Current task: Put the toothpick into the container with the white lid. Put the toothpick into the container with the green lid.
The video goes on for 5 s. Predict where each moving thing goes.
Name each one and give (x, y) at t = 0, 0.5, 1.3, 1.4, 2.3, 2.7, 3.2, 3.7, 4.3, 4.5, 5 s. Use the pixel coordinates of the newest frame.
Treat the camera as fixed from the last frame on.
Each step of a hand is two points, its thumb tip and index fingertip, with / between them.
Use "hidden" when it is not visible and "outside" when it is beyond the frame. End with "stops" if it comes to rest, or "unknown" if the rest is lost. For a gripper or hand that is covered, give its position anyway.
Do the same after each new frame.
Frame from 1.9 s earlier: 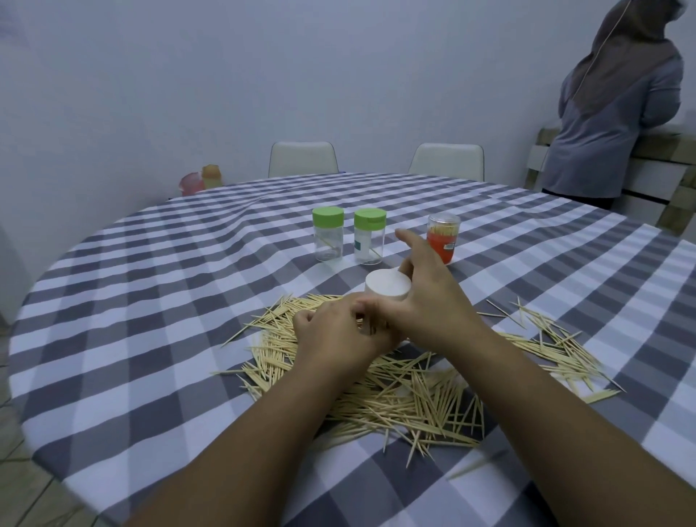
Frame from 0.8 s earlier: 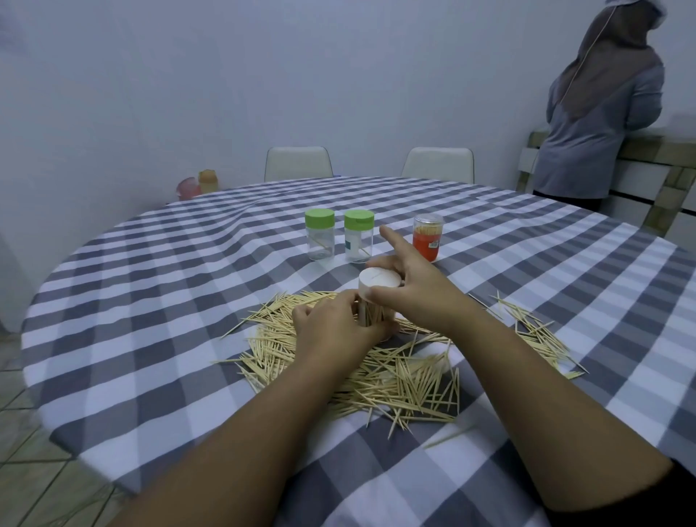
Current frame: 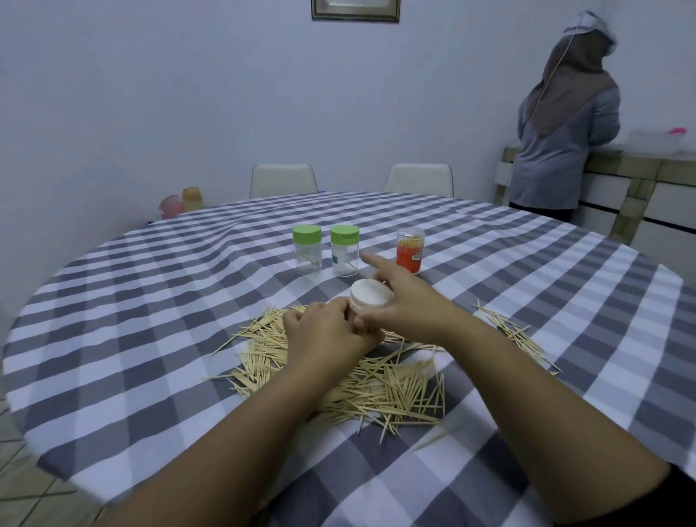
clear toothpick jar with white lid: (369, 314) (378, 259) hidden hidden (381, 252) stops
white lid: (371, 293) (385, 242) hidden hidden (381, 233) stops
clear jar with green and white label: (345, 258) (345, 258) (350, 261) (352, 265) (368, 308) (377, 317) (378, 321) (369, 324) stops
green lid: (345, 234) (345, 234) (352, 241) (355, 244) (372, 289) (393, 291) (425, 303) stops
left hand: (382, 318)/(362, 310) (363, 276)/(342, 215) (357, 250)/(338, 201) (365, 259)/(340, 202) (388, 310)/(343, 270) (398, 325)/(384, 297) (401, 329)/(371, 293) (387, 330)/(362, 296) (400, 344)/(366, 293) (393, 347)/(354, 289) (332, 315)/(346, 291)
right hand: (351, 314)/(359, 247) (373, 250)/(386, 224) (351, 247)/(358, 210) (341, 250)/(358, 214) (373, 303)/(343, 270) (399, 314)/(366, 274) (413, 303)/(424, 292) (427, 342)/(396, 312) (410, 342)/(404, 324) (422, 340)/(417, 328) (422, 287)/(409, 288)

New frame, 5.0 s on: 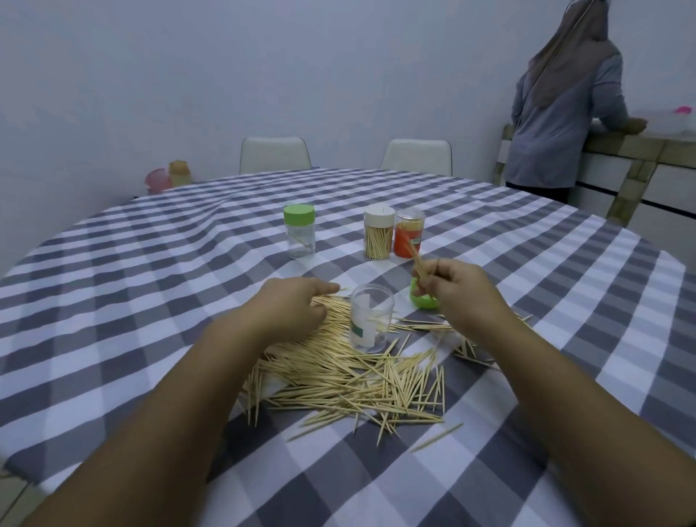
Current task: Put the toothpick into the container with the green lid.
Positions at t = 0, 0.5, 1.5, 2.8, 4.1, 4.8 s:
bunch of toothpicks: (418, 264) (390, 255) (376, 279) hidden hidden hidden
bunch of toothpicks: hidden hidden (334, 269) (362, 294) hidden hidden
bunch of toothpicks: hidden hidden hidden hidden (325, 260) (359, 270)
left hand: (326, 303)/(341, 277) (345, 311)/(352, 285) (331, 274)/(337, 258) (364, 281)/(372, 266) (327, 261)/(329, 247) (363, 264)/(371, 251)
right hand: (423, 275)/(409, 276) (384, 259)/(376, 250) (364, 288)/(358, 294) (345, 321)/(377, 246) (351, 321)/(383, 251) (344, 322)/(376, 251)

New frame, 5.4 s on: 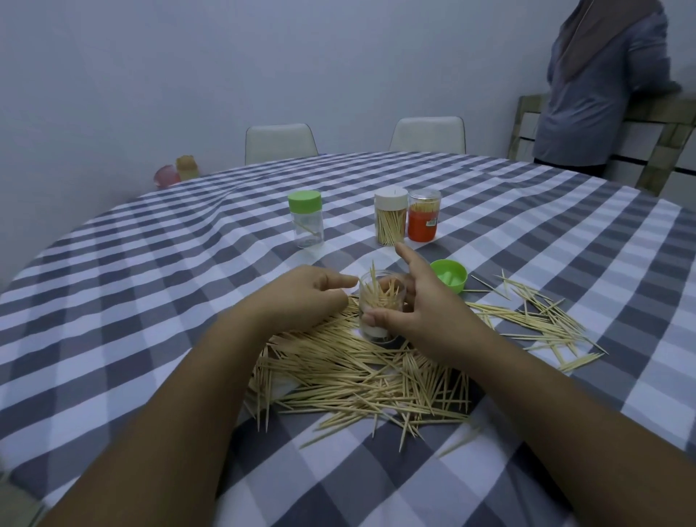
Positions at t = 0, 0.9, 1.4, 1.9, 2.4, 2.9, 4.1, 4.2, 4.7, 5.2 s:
bunch of toothpicks: hidden (347, 274) (324, 230) (367, 258) (376, 276) hidden hidden hidden hidden hidden
bunch of toothpicks: hidden hidden hidden hidden hidden hidden (335, 282) (333, 271) (310, 236) (358, 245)
left hand: (344, 296)/(362, 277) (334, 271)/(345, 255) (324, 225)/(329, 212) (370, 250)/(377, 240) (383, 263)/(399, 261) (376, 267)/(388, 265) (317, 276)/(333, 263) (323, 267)/(333, 253) (302, 223)/(309, 208) (358, 231)/(368, 219)
right hand: (361, 315)/(393, 234) (361, 312)/(392, 234) (358, 313)/(390, 237) (358, 315)/(389, 237) (380, 269)/(391, 228) (404, 257)/(399, 229) (358, 299)/(373, 229) (358, 301)/(372, 227) (358, 308)/(372, 234) (356, 309)/(377, 231)

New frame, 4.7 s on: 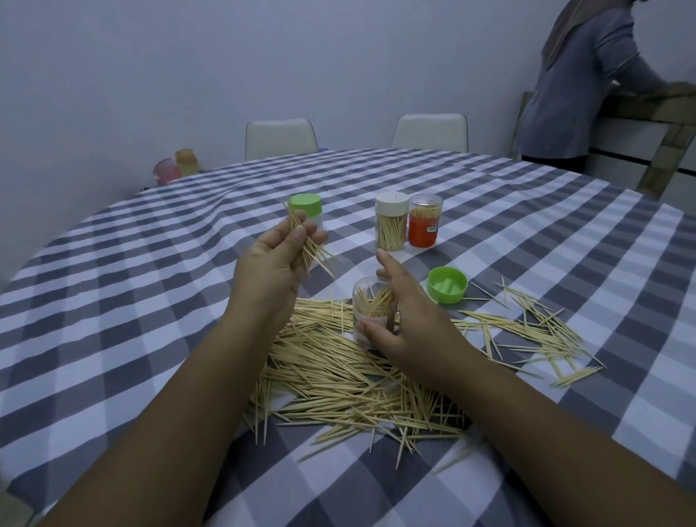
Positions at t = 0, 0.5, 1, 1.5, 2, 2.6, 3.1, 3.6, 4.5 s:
clear jar with green and white label: (374, 312) (371, 316) (372, 314) (371, 314) (375, 309) (382, 307) (391, 303) (381, 309) (382, 309)
bunch of toothpicks: (309, 243) (357, 255) (366, 259) (364, 263) (377, 289) hidden hidden hidden hidden
bunch of toothpicks: hidden hidden hidden hidden hidden hidden hidden (321, 252) (375, 270)
left hand: (301, 230)/(309, 215) (357, 241)/(368, 229) (369, 245)/(380, 229) (367, 247)/(374, 225) (381, 266)/(392, 259) (338, 325)/(337, 271) (328, 292)/(341, 280) (327, 243)/(330, 222) (378, 272)/(387, 260)
right hand: (356, 318)/(372, 243) (354, 319)/(376, 240) (353, 320)/(396, 230) (353, 320)/(393, 234) (358, 314)/(396, 231) (366, 317)/(402, 234) (373, 308)/(388, 245) (366, 314)/(380, 252) (365, 311)/(389, 246)

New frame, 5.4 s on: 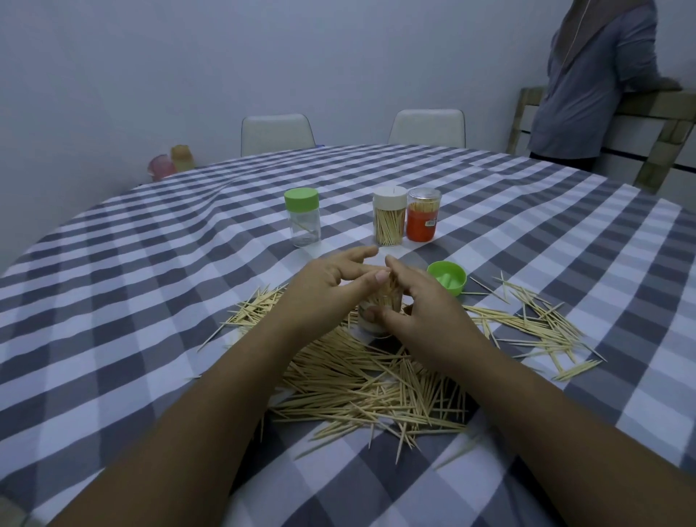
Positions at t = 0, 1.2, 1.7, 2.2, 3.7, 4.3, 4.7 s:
clear jar with green and white label: (380, 302) (396, 303) (383, 304) (379, 305) (405, 304) (404, 304) (389, 305)
bunch of toothpicks: hidden (339, 281) (315, 251) (358, 245) hidden hidden hidden
left hand: (394, 273)/(404, 265) (320, 280)/(335, 275) (318, 243)/(327, 234) (361, 239)/(370, 234) (360, 315)/(375, 281) (351, 304)/(365, 298) (338, 263)/(344, 247)
right hand: (368, 302)/(383, 244) (380, 298)/(401, 230) (368, 307)/(384, 237) (361, 308)/(379, 239) (386, 309)/(402, 232) (383, 306)/(402, 229) (374, 309)/(391, 232)

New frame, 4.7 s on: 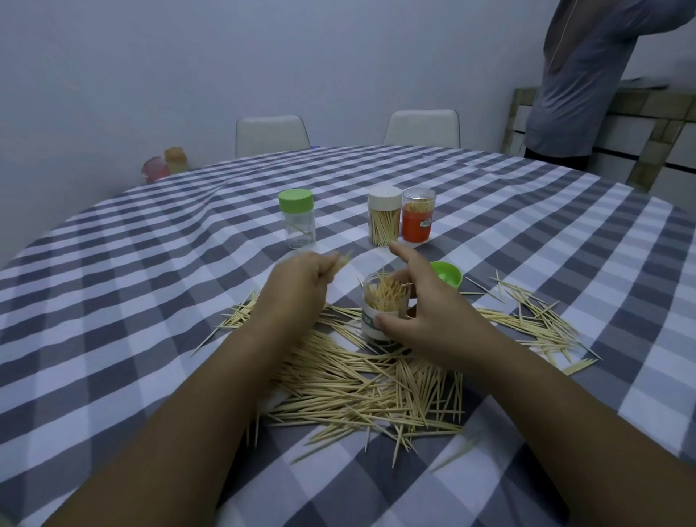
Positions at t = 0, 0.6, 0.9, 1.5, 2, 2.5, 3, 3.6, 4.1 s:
clear jar with green and white label: (385, 306) (369, 308) (362, 311) (376, 304) (384, 298) (382, 301) (374, 306) (381, 301) (392, 309)
bunch of toothpicks: (338, 263) (318, 227) (332, 227) (362, 257) (379, 275) hidden hidden hidden hidden
left hand: (333, 264)/(340, 249) (314, 219)/(319, 201) (326, 220)/(333, 202) (364, 248)/(373, 232) (380, 262)/(386, 243) (383, 316)/(370, 254) (388, 305)/(393, 283) (395, 308)/(380, 257) (410, 315)/(391, 264)
right hand: (370, 310)/(386, 232) (353, 315)/(372, 238) (349, 317)/(365, 241) (361, 309)/(384, 231) (369, 303)/(396, 227) (392, 259)/(399, 219) (374, 275)/(361, 257) (459, 278)/(437, 261) (552, 309)/(553, 310)

